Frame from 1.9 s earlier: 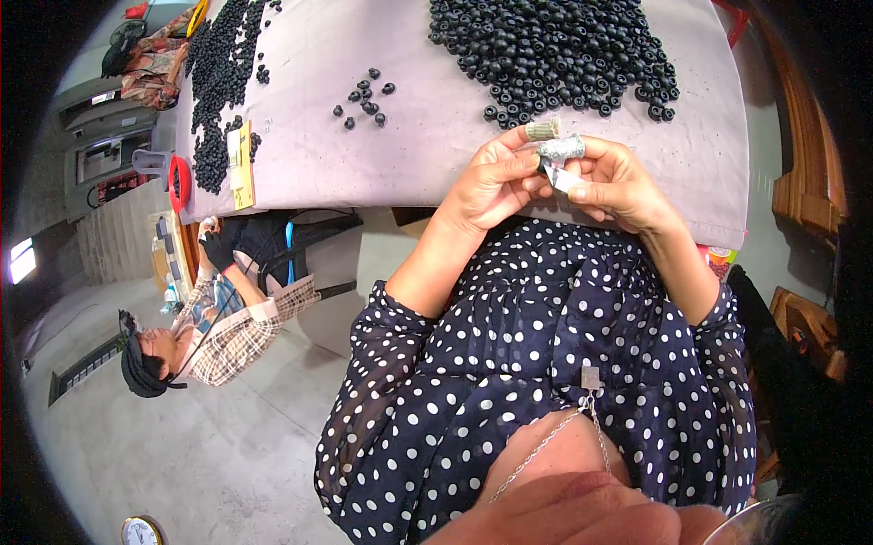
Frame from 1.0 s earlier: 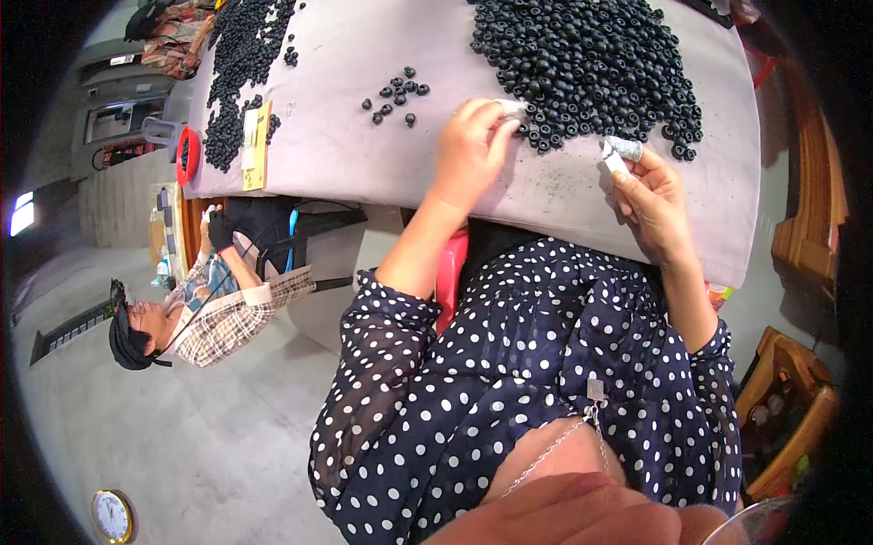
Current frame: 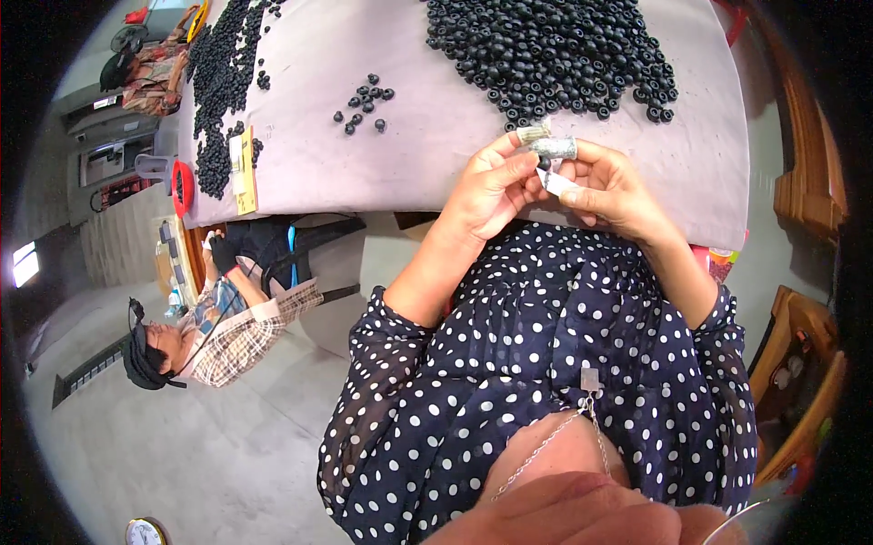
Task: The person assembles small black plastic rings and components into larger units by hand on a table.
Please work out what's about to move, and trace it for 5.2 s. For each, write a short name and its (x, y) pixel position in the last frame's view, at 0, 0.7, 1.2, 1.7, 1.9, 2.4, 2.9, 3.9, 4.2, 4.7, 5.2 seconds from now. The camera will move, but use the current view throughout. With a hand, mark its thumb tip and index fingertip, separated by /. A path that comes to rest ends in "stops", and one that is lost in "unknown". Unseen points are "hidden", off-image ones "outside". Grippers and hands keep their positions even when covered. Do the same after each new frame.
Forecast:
small blade with white-wrapped handle: (554, 183) (559, 182) (559, 189) (563, 179) (559, 178) (559, 190) (569, 176) (572, 160) (572, 158) (569, 177) (563, 178)
small black plastic ring: (543, 162) (540, 163) (538, 167) (543, 173) (541, 173) (537, 172) (359, 120) stops
small black plastic ring: hidden hidden hidden hidden hidden hidden hidden (509, 125) (518, 134) (535, 152) (540, 158)
left hand: (530, 151)/(540, 132) (531, 160)/(546, 137) (529, 160)/(545, 132) (533, 165)/(549, 133) (532, 165)/(549, 131) (528, 167)/(545, 132) (422, 121)/(418, 106) (513, 139)/(509, 123) (494, 125)/(497, 109) (523, 140)/(528, 129) (530, 152)/(540, 138)
right hand: (562, 190)/(543, 164) (568, 190)/(546, 169) (570, 200)/(545, 171) (570, 194)/(547, 170) (567, 193)/(545, 169) (568, 200)/(545, 173) (571, 188)/(559, 167) (580, 176)/(588, 164) (575, 172)/(591, 167) (567, 185)/(552, 147) (562, 191)/(544, 156)

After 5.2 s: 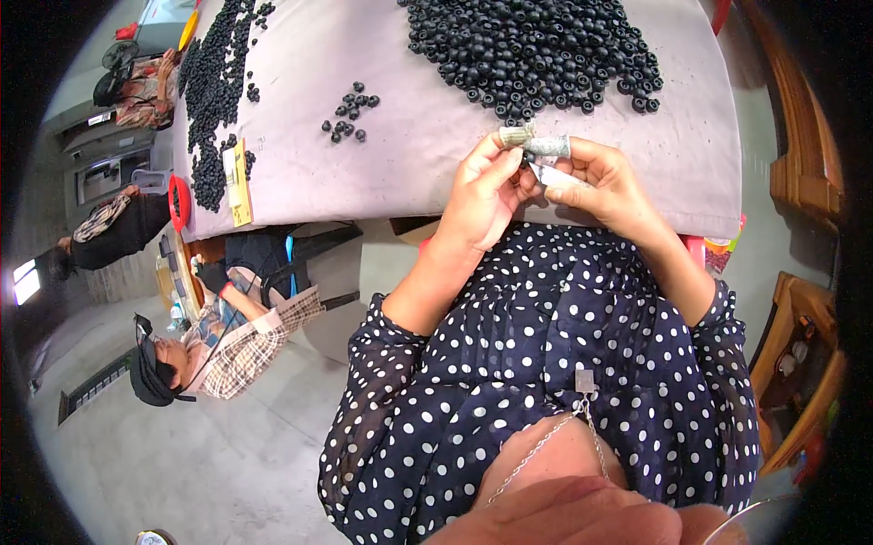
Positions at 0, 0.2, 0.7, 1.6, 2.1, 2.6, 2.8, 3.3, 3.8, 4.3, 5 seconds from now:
small blade with white-wrapped handle: (550, 176) (549, 177) (551, 179) (551, 176) (555, 180) (559, 179) (560, 177) (557, 183) (557, 182) (560, 186) (587, 136)
small black plastic ring: (527, 157) (528, 159) (528, 161) (529, 162) (529, 162) (532, 166) (536, 170) (529, 167) (529, 168) (531, 172) (364, 129)
left hand: (516, 152)/(525, 137) (518, 151)/(527, 135) (518, 150)/(524, 128) (519, 152)/(527, 130) (522, 152)/(526, 126) (525, 156)/(528, 128) (528, 158)/(530, 130) (523, 156)/(523, 129) (525, 157)/(529, 132) (527, 159)/(530, 130) (376, 126)/(368, 114)
right hand: (550, 188)/(530, 154) (549, 190)/(532, 159) (549, 192)/(531, 162) (549, 189)/(533, 159) (550, 192)/(536, 162) (550, 191)/(538, 164) (551, 191)/(538, 163) (550, 200)/(535, 165) (552, 197)/(537, 164) (558, 205)/(538, 165) (582, 147)/(574, 118)

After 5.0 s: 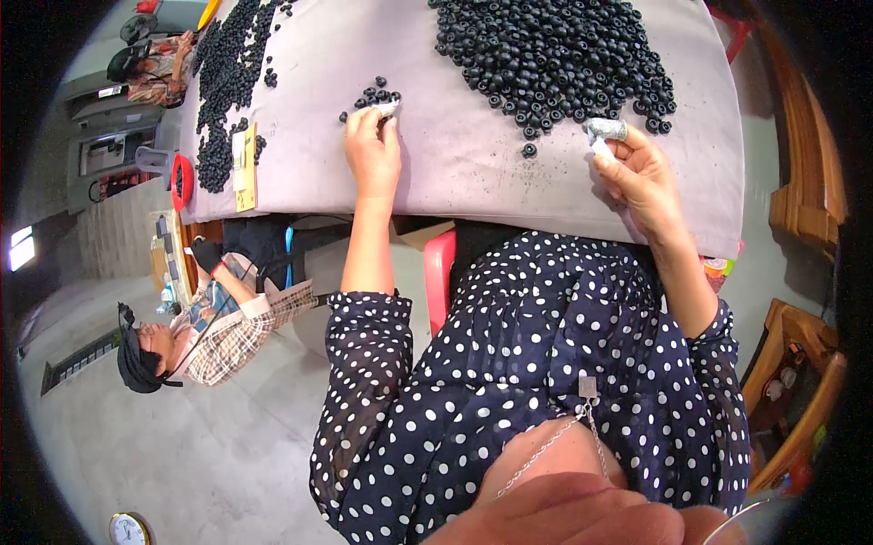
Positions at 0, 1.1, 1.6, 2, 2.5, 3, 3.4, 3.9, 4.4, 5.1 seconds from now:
small blade with white-wrapped handle: (602, 150) (585, 152) (577, 195) (572, 196) (571, 195) (570, 197) (573, 193) (571, 196) (569, 196) (601, 147)
small black plastic ring: (529, 150) (548, 161) (550, 173) (553, 177) (551, 179) (549, 180) (551, 179) (549, 181) (547, 184) (389, 125)
left hand: (394, 121)/(389, 108) (539, 169)/(543, 158) (538, 162)/(543, 143) (543, 169)/(554, 152) (538, 173)/(546, 157) (535, 175)/(544, 158) (541, 172)/(550, 151) (539, 174)/(549, 150) (539, 179)/(547, 150) (508, 124)/(504, 112)
right hand: (596, 159)/(590, 132) (582, 160)/(574, 136) (577, 208)/(560, 161) (576, 206)/(554, 173) (568, 206)/(552, 173) (569, 209)/(551, 178) (571, 206)/(552, 177) (571, 213)/(553, 179) (569, 210)/(552, 183) (599, 159)/(591, 136)

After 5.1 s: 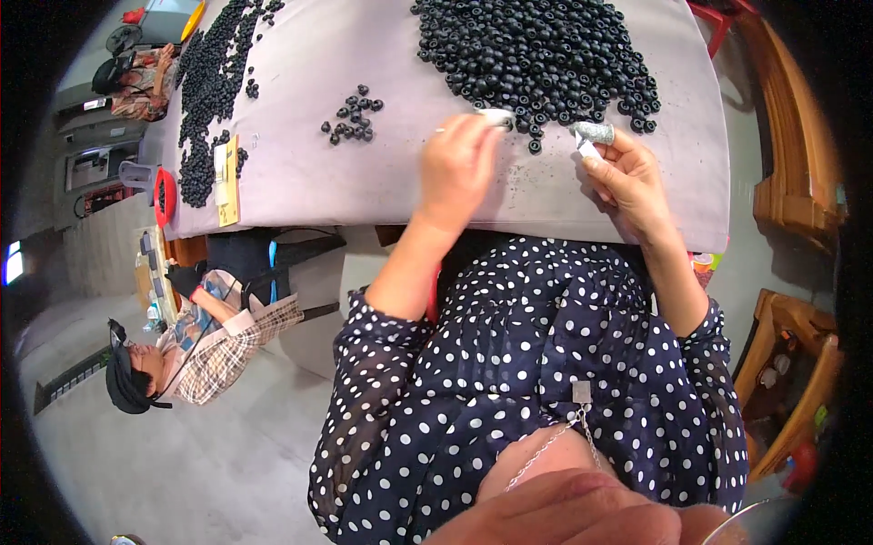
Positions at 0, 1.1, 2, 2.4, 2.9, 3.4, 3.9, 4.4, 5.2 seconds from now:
small blade with white-wrapped handle: (588, 150) (562, 191) (561, 189) (560, 192) (559, 193) (554, 195) (557, 190) (582, 161) (582, 162)
small black plastic ring: (535, 146) (543, 167) (543, 175) (539, 172) (540, 174) (539, 172) (539, 173) (478, 147) (389, 120)
left hand: (493, 129)/(489, 117) (530, 161)/(532, 145) (529, 170)/(544, 148) (525, 167)/(544, 149) (527, 167)/(547, 152) (527, 168)/(539, 151) (526, 169)/(537, 153) (414, 128)/(413, 118) (505, 127)/(499, 116)
right hand: (585, 162)/(577, 139) (560, 206)/(547, 164) (560, 199)/(541, 172) (562, 202)/(544, 172) (559, 207)/(542, 170) (552, 201)/(538, 170) (556, 201)/(538, 179) (579, 173)/(565, 148) (577, 173)/(566, 149)

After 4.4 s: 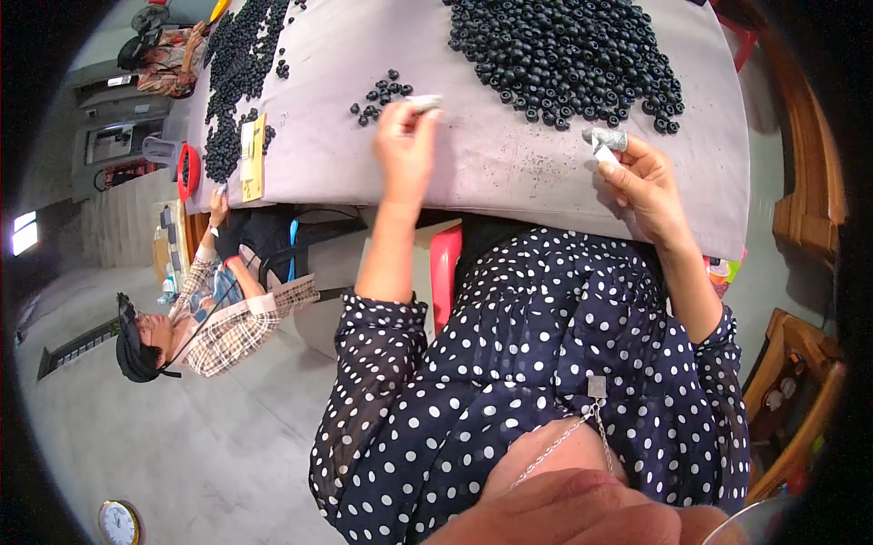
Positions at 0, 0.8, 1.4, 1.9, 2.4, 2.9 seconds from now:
small blade with white-wrapped handle: (604, 155) (604, 157) (582, 183) stops
small black plastic ring: (501, 134) (416, 105) stops
small black plastic ring: hidden (530, 113) (561, 160) stops
left hand: (440, 115)/(439, 105) (529, 119)/(524, 108) (551, 152)/(557, 139) (554, 153)/(564, 142) (554, 156)/(561, 138) (552, 157)/(560, 134)
right hand: (600, 167)/(587, 141) (599, 166)/(588, 143) (580, 195)/(566, 155) (582, 191)/(563, 164) (582, 187)/(563, 169) (581, 197)/(564, 168)

